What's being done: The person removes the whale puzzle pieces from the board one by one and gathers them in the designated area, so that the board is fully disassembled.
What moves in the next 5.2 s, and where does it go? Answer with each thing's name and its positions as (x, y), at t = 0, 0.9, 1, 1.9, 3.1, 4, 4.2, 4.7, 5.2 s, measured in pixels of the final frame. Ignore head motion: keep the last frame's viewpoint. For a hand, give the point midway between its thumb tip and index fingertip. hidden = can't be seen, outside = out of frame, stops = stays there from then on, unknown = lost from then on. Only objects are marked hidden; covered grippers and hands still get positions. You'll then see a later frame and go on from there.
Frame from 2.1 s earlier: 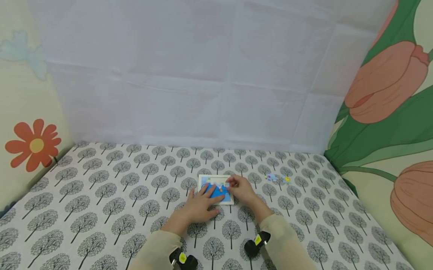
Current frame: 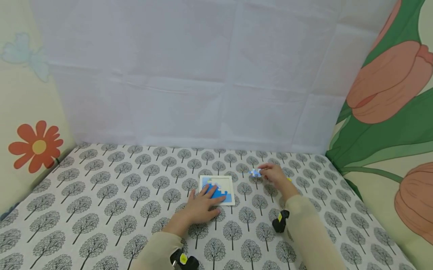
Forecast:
blue and white whale-tail puzzle piece: (256, 173) (264, 172) (264, 172) (275, 173) (290, 183) (292, 191) stops
right hand: (244, 169) (251, 167) (252, 167) (263, 168) (277, 177) (278, 186) stops

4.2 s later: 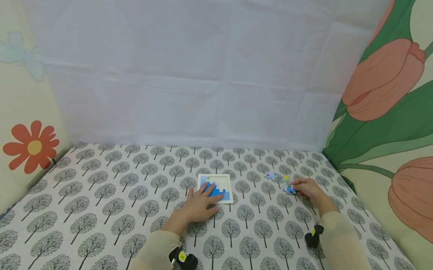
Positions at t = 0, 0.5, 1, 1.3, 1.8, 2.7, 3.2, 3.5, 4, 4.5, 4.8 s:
right hand: (276, 184) (276, 185) (277, 185) (275, 185) (276, 180) (234, 170) (210, 171) (203, 174) (198, 177) (197, 180) (196, 181)

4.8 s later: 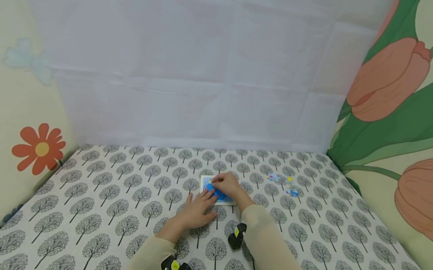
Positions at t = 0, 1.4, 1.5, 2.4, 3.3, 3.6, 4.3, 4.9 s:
pale blue corner puzzle piece: (207, 181) (208, 180) (208, 181) (220, 175) (254, 173) (257, 174) stops
right hand: (199, 182) (197, 177) (197, 176) (210, 170) (243, 168) (245, 169) (248, 169) (236, 170)

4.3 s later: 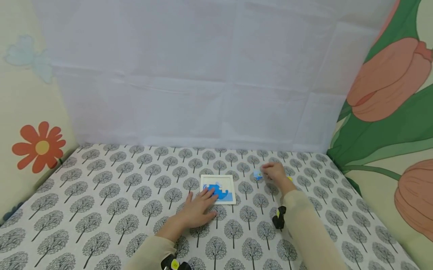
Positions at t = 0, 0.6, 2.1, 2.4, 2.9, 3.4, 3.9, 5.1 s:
bright blue puzzle piece with protruding tabs: (217, 188) (217, 188) (217, 188) (217, 188) (217, 187) (218, 187) (223, 184) (266, 179)
right hand: (248, 168) (236, 169) (206, 185) (206, 185) (207, 183) (207, 183) (213, 178) (254, 174)

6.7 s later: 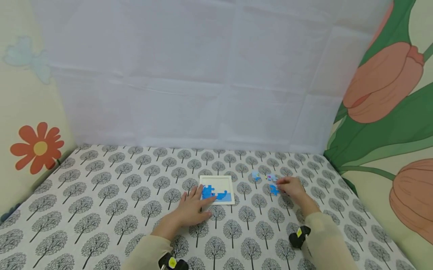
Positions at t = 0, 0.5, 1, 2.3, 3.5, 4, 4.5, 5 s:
right hand: (263, 184) (259, 178) (232, 172) (199, 185) (197, 185) stops

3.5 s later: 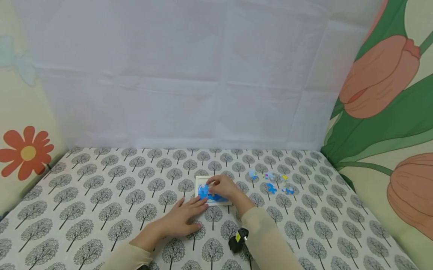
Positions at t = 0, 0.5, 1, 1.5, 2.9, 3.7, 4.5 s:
blue notched whale-head puzzle piece: (204, 190) (204, 189) (204, 189) (205, 188) (235, 172) (256, 181) (259, 187)
right hand: (194, 186) (194, 184) (193, 184) (194, 182) (224, 167) (244, 176) (247, 183)

